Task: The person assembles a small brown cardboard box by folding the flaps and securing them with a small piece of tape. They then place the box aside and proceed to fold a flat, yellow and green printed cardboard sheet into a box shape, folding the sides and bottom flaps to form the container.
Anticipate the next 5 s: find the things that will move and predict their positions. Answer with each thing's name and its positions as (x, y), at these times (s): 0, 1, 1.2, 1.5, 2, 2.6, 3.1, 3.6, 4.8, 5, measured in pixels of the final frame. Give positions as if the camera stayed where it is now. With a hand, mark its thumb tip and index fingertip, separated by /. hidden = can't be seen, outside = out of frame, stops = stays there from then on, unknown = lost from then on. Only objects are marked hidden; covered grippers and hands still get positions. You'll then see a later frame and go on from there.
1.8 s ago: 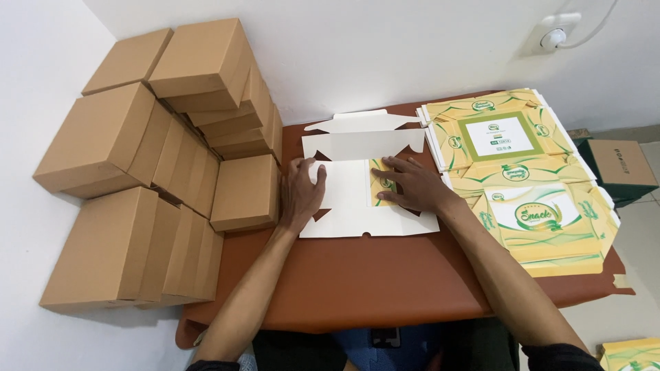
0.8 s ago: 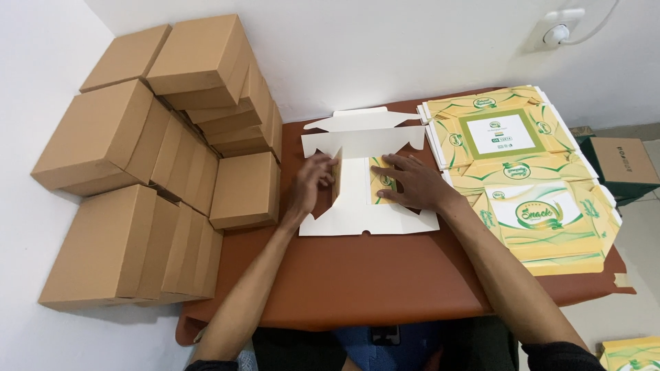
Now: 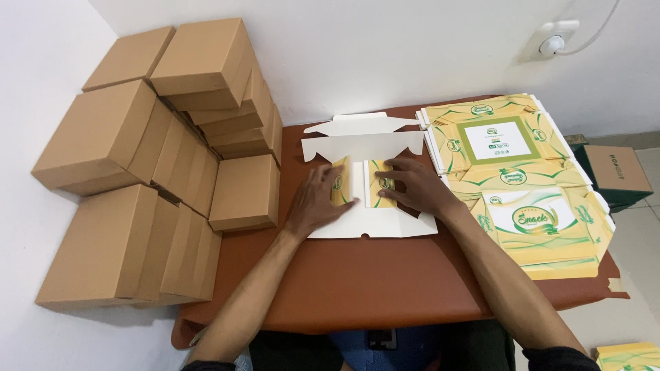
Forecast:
yellow and green printed snack box: (363, 180) (364, 175) (370, 166) (379, 149) (381, 155) (394, 153) (393, 154) (388, 154) stops
left hand: (355, 204)/(343, 168) (331, 175)/(326, 151) (330, 172)/(319, 143) (331, 174)/(321, 142) (349, 224)/(370, 191) (343, 202)/(355, 193) (350, 188)/(356, 183) (350, 185)/(354, 173) (357, 193)/(355, 180) (359, 194)/(355, 181)
right hand: (381, 192)/(377, 175) (418, 154)/(411, 136) (421, 154)/(413, 135) (428, 151)/(425, 127) (426, 154)/(428, 142) (395, 175)/(392, 171) (414, 185)/(396, 163) (384, 182)/(381, 177) (371, 188)/(371, 186) (372, 189)/(370, 187)

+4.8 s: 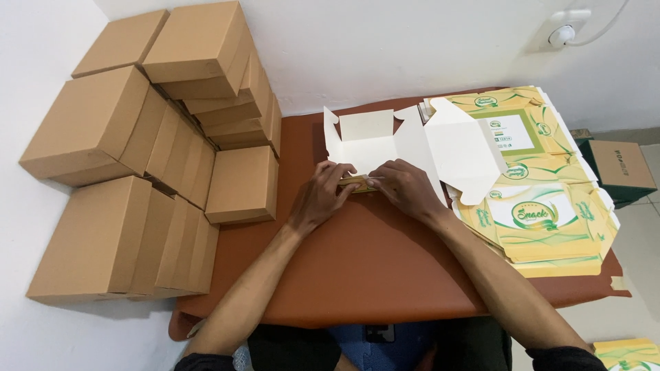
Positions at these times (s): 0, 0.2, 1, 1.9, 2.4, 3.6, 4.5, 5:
yellow and green printed snack box: (386, 150) (384, 150) (383, 154) (374, 147) (375, 149) (370, 149) (367, 168) (375, 165)
left hand: (355, 186)/(354, 173) (358, 187)/(353, 174) (365, 188)/(358, 174) (350, 176)/(344, 160) (351, 180)/(349, 165) (361, 186)/(360, 172) (310, 162)/(320, 153) (342, 188)/(350, 181)
right hand: (371, 181)/(370, 179) (372, 182)/(369, 180) (369, 186)/(368, 179) (431, 186)/(404, 170) (391, 175)/(394, 168) (372, 186)/(372, 174) (408, 171)/(410, 168) (430, 149)/(410, 137)

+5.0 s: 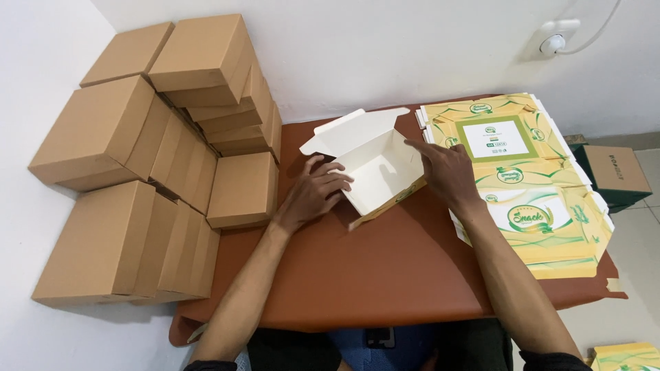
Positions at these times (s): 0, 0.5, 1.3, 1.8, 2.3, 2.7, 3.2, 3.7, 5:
yellow and green printed snack box: (373, 170) (353, 152) (355, 154) (356, 155) (358, 152) (357, 153) (355, 152) (353, 153) (368, 179)
left hand: (341, 193)/(349, 186) (347, 180)/(348, 179) (358, 187)/(356, 178) (360, 189)/(357, 167) (333, 181)/(358, 170) (339, 191)/(349, 186) (349, 178)/(342, 173) (350, 175)/(347, 173) (340, 191)/(342, 197)
right hand: (426, 154)/(407, 142) (377, 199)/(377, 190) (373, 180)/(376, 174) (375, 181)/(384, 179) (381, 178)/(387, 165) (379, 182)/(386, 169) (379, 183)/(384, 172) (372, 188)/(378, 175) (394, 173)/(386, 154)

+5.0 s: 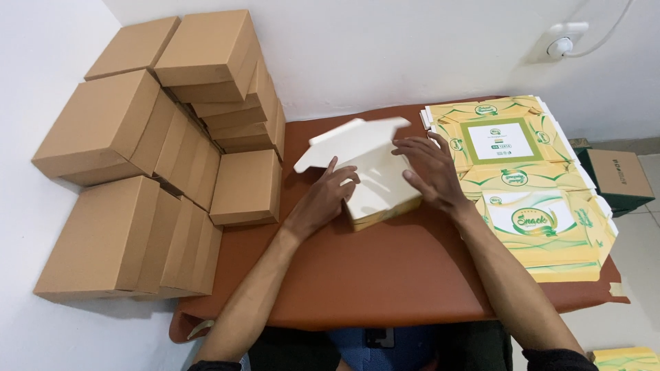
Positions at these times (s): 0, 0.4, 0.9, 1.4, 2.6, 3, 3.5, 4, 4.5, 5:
left hand: (344, 190)/(346, 197) (337, 193)/(339, 198) (330, 178)/(345, 183) (326, 160)/(316, 134) (326, 158)/(325, 138) (336, 163)/(334, 137) (335, 170)/(337, 144) (335, 170)/(338, 147) (336, 173)/(339, 149) (341, 183)/(339, 155)
right hand: (400, 173)/(392, 154) (392, 177)/(377, 170) (391, 168)/(388, 179) (431, 139)/(439, 123) (416, 148)/(421, 134) (413, 153)/(415, 141) (407, 160)/(408, 137) (408, 163)/(407, 142) (406, 166)/(408, 146) (402, 172)/(405, 151)

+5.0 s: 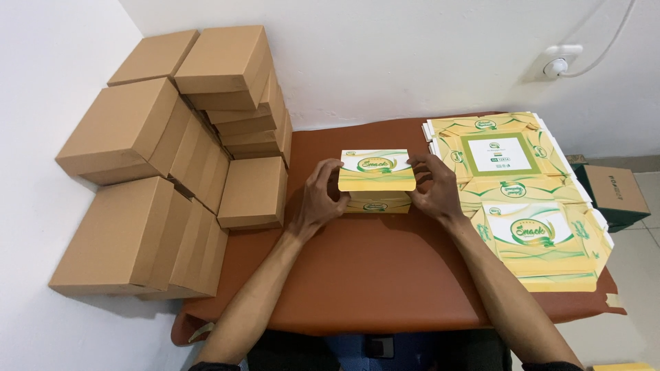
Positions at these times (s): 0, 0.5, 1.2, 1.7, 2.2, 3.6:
yellow and green printed snack box: (376, 180) (373, 181) (374, 182) (372, 181) (373, 182) (247, 182)
left hand: (346, 190)/(345, 163) (355, 193)/(368, 182) (354, 201)/(368, 194) (367, 212)/(371, 170) (367, 215)/(366, 165) (286, 206)/(222, 188)
right hand: (405, 182)/(408, 161) (394, 191)/(387, 178) (395, 198)/(388, 192) (369, 207)/(362, 180) (372, 205)/(361, 192) (384, 186)/(378, 169)

